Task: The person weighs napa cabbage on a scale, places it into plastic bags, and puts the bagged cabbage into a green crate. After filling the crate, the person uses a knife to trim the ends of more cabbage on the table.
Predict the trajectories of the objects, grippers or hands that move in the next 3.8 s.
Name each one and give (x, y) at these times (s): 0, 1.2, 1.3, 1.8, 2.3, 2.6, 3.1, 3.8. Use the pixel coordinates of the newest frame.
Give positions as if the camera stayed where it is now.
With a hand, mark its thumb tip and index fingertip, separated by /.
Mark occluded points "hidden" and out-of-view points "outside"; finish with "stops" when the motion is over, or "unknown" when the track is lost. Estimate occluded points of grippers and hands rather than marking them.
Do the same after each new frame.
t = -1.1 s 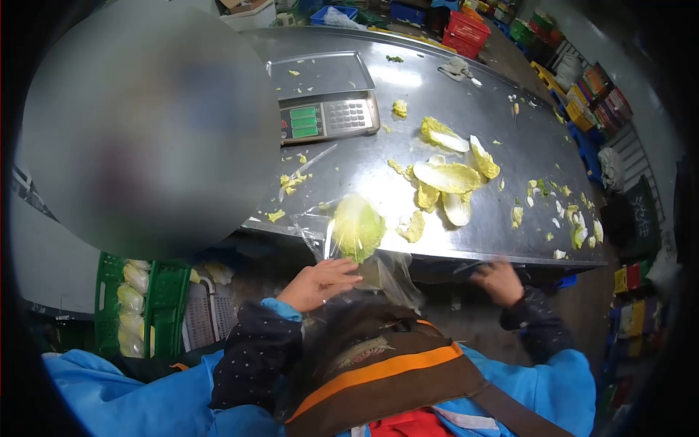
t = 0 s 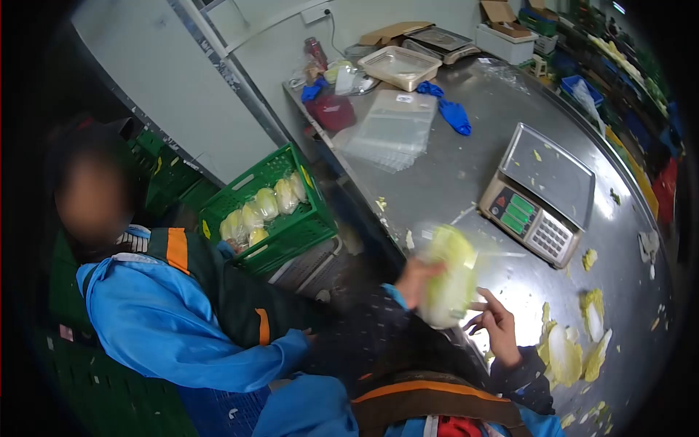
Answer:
bagged napa cabbage: (448, 276) (256, 201) (256, 201) hidden hidden hidden hidden hidden
knife with wooden handle: (655, 324) (655, 324) (655, 324) (655, 324) (655, 324) (655, 324) (653, 325) (627, 362)
left hand: (439, 262)/(444, 253) (316, 173)/(312, 167) (345, 165)/(345, 160) (471, 255)/(475, 248) (528, 339)/(549, 305) (564, 323)/(581, 283) (584, 316)/(592, 302) (566, 357)/(585, 321)
right hand: (481, 313)/(476, 299) (379, 226)/(381, 224) (347, 195)/(348, 193) (558, 305)/(538, 310) (622, 356)/(625, 352) (645, 344)/(653, 339) (649, 324)/(650, 323) (623, 367)/(630, 359)

